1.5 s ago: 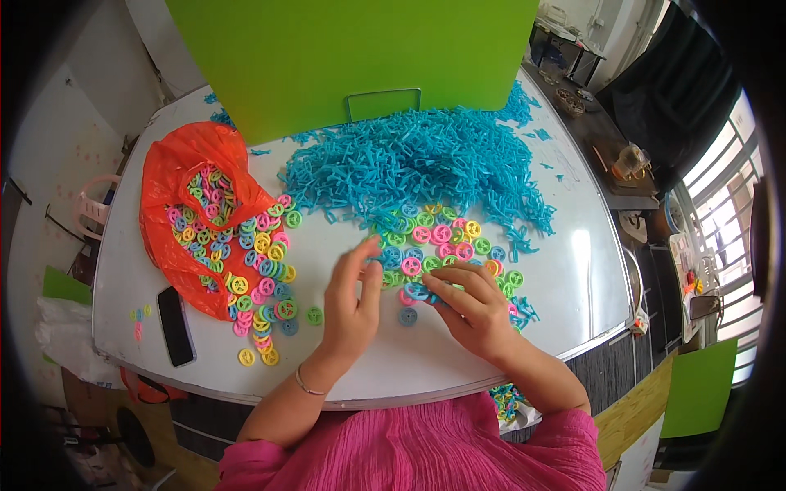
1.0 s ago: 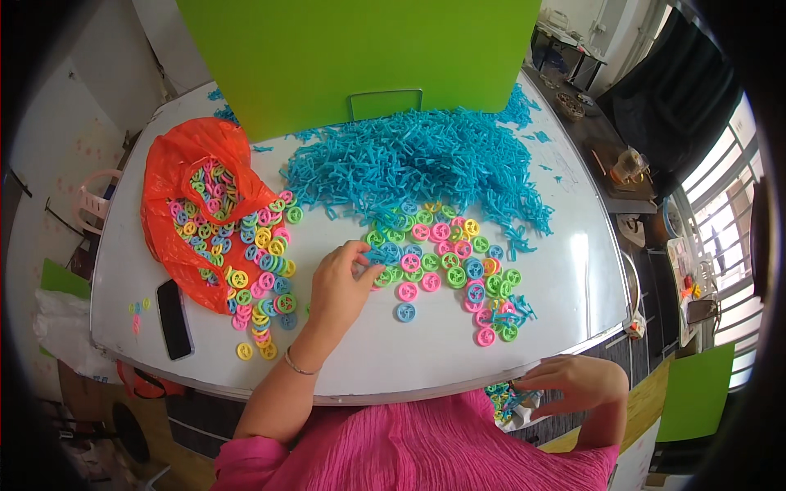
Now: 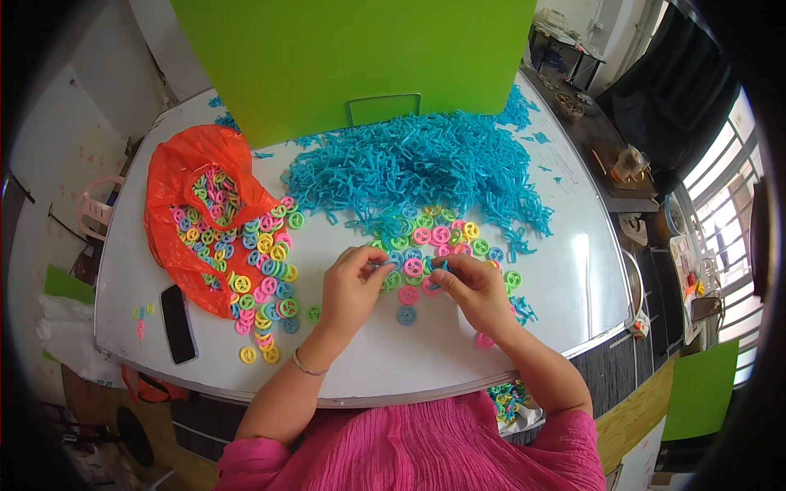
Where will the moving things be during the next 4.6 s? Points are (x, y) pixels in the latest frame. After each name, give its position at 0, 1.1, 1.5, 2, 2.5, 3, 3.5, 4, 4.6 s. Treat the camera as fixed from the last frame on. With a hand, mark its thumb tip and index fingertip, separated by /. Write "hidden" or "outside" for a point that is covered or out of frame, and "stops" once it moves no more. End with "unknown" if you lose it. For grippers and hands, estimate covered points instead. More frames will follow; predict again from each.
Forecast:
blue plastic wheel: (382, 265) (409, 282) (412, 286) (414, 286) (412, 288) (439, 313) (447, 304) (442, 317) (439, 319)
teal plastic toy frame: (438, 266) (425, 288) (424, 290) (426, 291) (423, 297) (455, 307) (446, 289) (429, 299) (434, 293)
blue plastic wheel: (384, 259) (384, 259) (384, 259) (384, 259) (384, 259) (386, 265) (388, 270) (402, 294) (407, 297)
left hand: (390, 268)/(386, 250) (398, 281)/(403, 273) (400, 286)/(404, 279) (401, 290)/(405, 280) (402, 283)/(411, 278) (381, 269)/(375, 262) (395, 277)/(386, 264) (403, 283)/(408, 296) (405, 294)/(412, 304)
right hand: (438, 274)/(434, 262) (425, 300)/(421, 272) (426, 299)/(423, 271) (431, 300)/(425, 269) (424, 310)/(429, 263) (444, 321)/(438, 311) (444, 288)/(436, 285) (435, 291)/(421, 289) (428, 293)/(423, 293)

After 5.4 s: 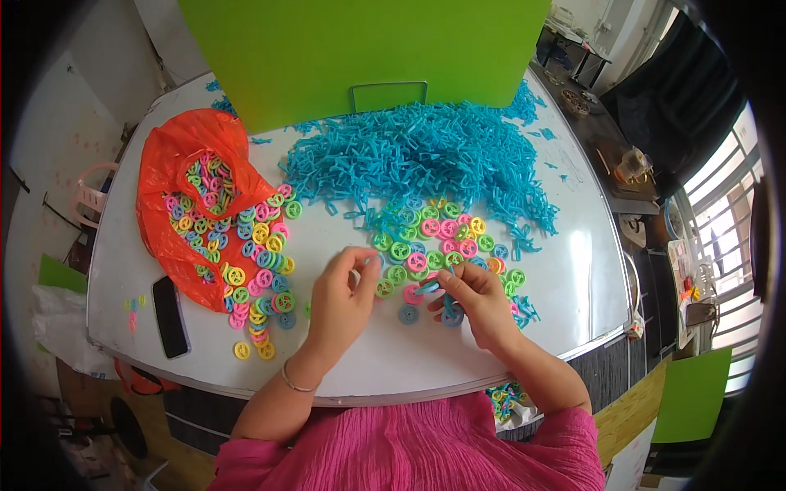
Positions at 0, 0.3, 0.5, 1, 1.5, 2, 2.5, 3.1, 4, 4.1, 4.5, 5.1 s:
blue plastic wheel: (452, 315) (482, 329) hidden hidden hidden hidden hidden hidden hidden hidden hidden hidden
teal plastic toy frame: (445, 295) (475, 317) (513, 377) hidden hidden hidden hidden hidden hidden hidden hidden hidden
blue plastic wheel: (427, 287) (459, 314) (505, 384) hidden hidden hidden hidden hidden hidden hidden hidden hidden
blue plastic wheel: (375, 261) (375, 261) (377, 265) (367, 254) (365, 249) (401, 290) (400, 287) (398, 293) (400, 292) (401, 293) (404, 297) (408, 286)
teal plastic toy frame: hidden hidden hidden hidden hidden (419, 283) (425, 300) (417, 305) (416, 306) (417, 305) (419, 309) (431, 298)
left hand: (382, 267)/(377, 259) (374, 271)/(367, 254) (378, 269)/(368, 260) (371, 261)/(364, 250) (366, 252)/(363, 244) (393, 275)/(409, 291) (387, 274)/(400, 293) (390, 280)/(399, 299) (386, 285)/(402, 301) (387, 288)/(402, 304) (393, 291)/(406, 302) (407, 293)/(406, 279)
right hand: (443, 274)/(445, 288) (477, 291)/(464, 293) (525, 382)/(514, 367) (432, 278)/(431, 266) (409, 242)/(408, 226) (414, 292)/(411, 276) (418, 292)/(424, 288) (410, 285)/(421, 286) (411, 281)/(424, 287) (413, 280)/(424, 288) (412, 287)/(430, 288) (429, 266)/(418, 267)

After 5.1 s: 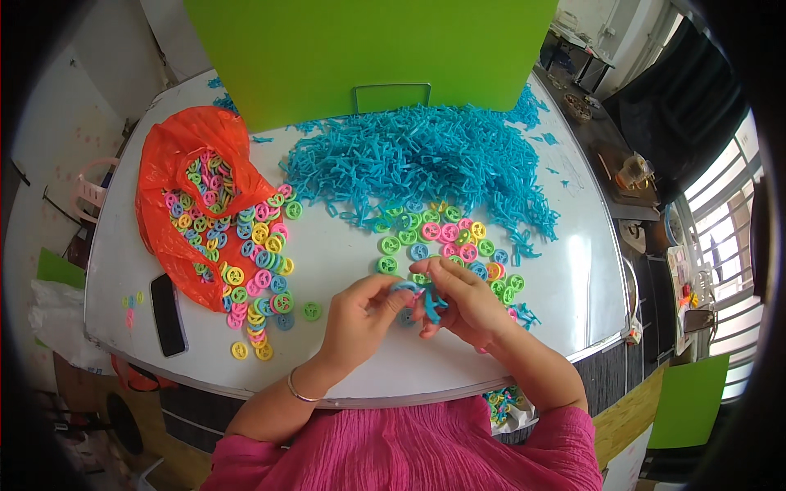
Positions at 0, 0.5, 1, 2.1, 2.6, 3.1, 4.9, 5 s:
blue plastic wheel: (407, 290) (411, 299) (458, 271) (418, 302) hidden hidden hidden hidden
teal plastic toy frame: (430, 302) (428, 297) (469, 242) (425, 275) (426, 280) (417, 293) stops
blue plastic wheel: hidden hidden (370, 256) (401, 271) (407, 280) (405, 288) stops
left hand: (406, 296)/(405, 282) (396, 286)/(407, 299) (388, 270)/(389, 250) (397, 281)/(402, 273) (403, 289)/(405, 288) (396, 285)/(399, 288) stops
right hand: (428, 270)/(417, 271) (432, 305)/(428, 275) (469, 242)/(462, 241) (428, 281)/(418, 265) (422, 289)/(417, 275) (416, 304)/(411, 272) (419, 305)/(417, 270) (420, 304)/(418, 269)

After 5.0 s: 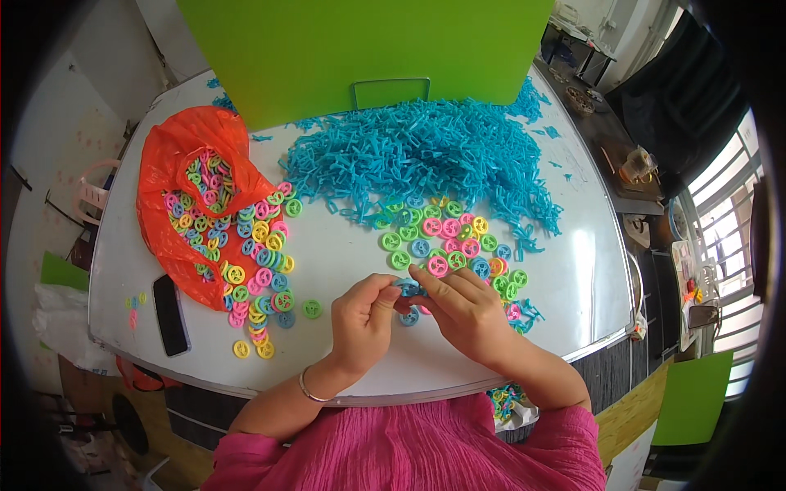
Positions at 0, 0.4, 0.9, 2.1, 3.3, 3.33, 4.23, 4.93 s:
green plastic wheel: hidden hidden (394, 297) (388, 280) (396, 273) (396, 272) (405, 290) (403, 296)
teal plastic toy frame: hidden hidden hidden (529, 311) (424, 277) (423, 275) (424, 307) (415, 310)
left hand: (394, 285)/(401, 286) (395, 287)/(405, 276) (383, 277)/(387, 258) (392, 290)/(388, 273) (390, 277)/(392, 265) (391, 276)/(393, 266) (394, 276)/(408, 298) (392, 282)/(407, 305)
right hand: (421, 301)/(418, 266) (429, 298)/(420, 266) (441, 292)/(429, 271) (529, 321)/(530, 300) (433, 287)/(416, 260) (432, 288)/(416, 258) (419, 299)/(427, 288) (414, 307)/(414, 299)

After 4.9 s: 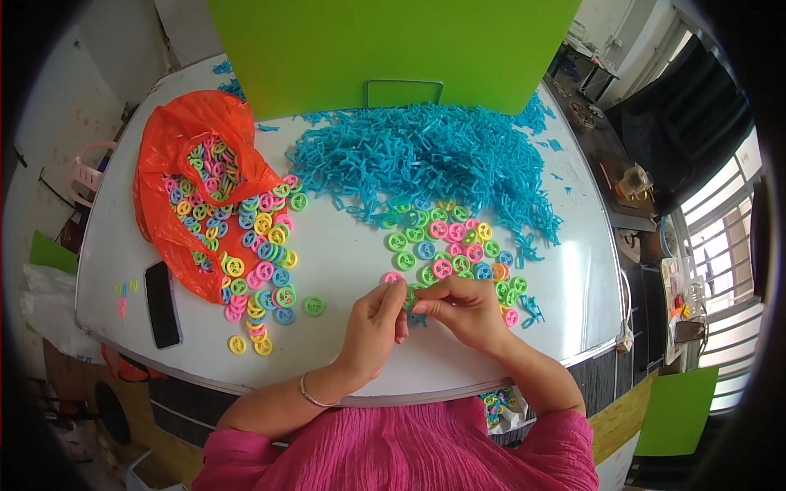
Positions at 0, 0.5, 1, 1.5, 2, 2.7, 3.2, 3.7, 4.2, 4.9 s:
green plastic wheel: (410, 297) (412, 295) (417, 297) (421, 291) (405, 286) (424, 255) hidden hidden hidden hidden
teal plastic toy frame: (420, 312) (422, 313) (427, 311) (444, 311) (429, 281) (445, 271) (462, 268) (430, 287) (428, 297) (464, 303)
green plastic wheel: hidden hidden hidden hidden hidden (417, 294) (412, 278) (416, 286) (418, 289) (448, 297)
left hand: (399, 283)/(412, 307) (405, 285)/(409, 311) (410, 291)/(411, 317) (429, 300)/(421, 280) (411, 294)/(415, 289) (408, 305)/(413, 288) (407, 285)/(410, 269) (405, 287)/(411, 277) (405, 288)/(413, 275) (387, 271)/(380, 251)
right hand: (420, 309)/(419, 301) (421, 292)/(423, 294) (424, 288)/(428, 292) (437, 274)/(432, 276) (440, 309)/(434, 292) (460, 283)/(443, 251) (453, 278)/(460, 250) (430, 296)/(420, 283) (427, 306)/(425, 279) (462, 311)/(455, 286)

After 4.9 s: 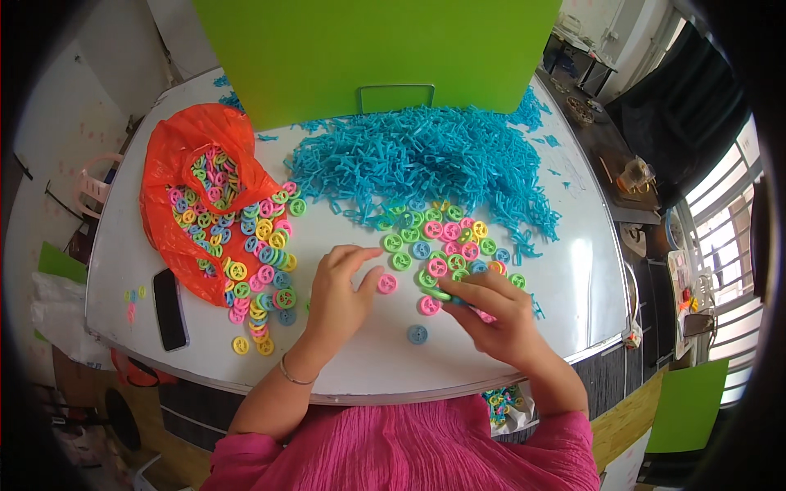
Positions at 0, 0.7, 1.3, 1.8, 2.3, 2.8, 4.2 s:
pink plastic wheel: (387, 284) (388, 274) (404, 276) (396, 272) (403, 278) (410, 284) (463, 321)
teal plastic toy frame: (536, 309) (536, 309) (506, 267) (414, 281) (411, 287) (417, 290) (469, 291)
left hand: (382, 271)/(375, 251) (395, 282)/(388, 263) (401, 278)/(407, 267) (392, 273)/(399, 259) (394, 276)/(407, 263) (397, 288)/(406, 268) (430, 305)/(435, 287)
right hand: (455, 308)/(445, 283) (528, 304)/(533, 281) (503, 278)/(501, 264) (412, 289)/(412, 275) (420, 296)/(414, 266) (422, 300)/(418, 268) (476, 282)/(474, 275)

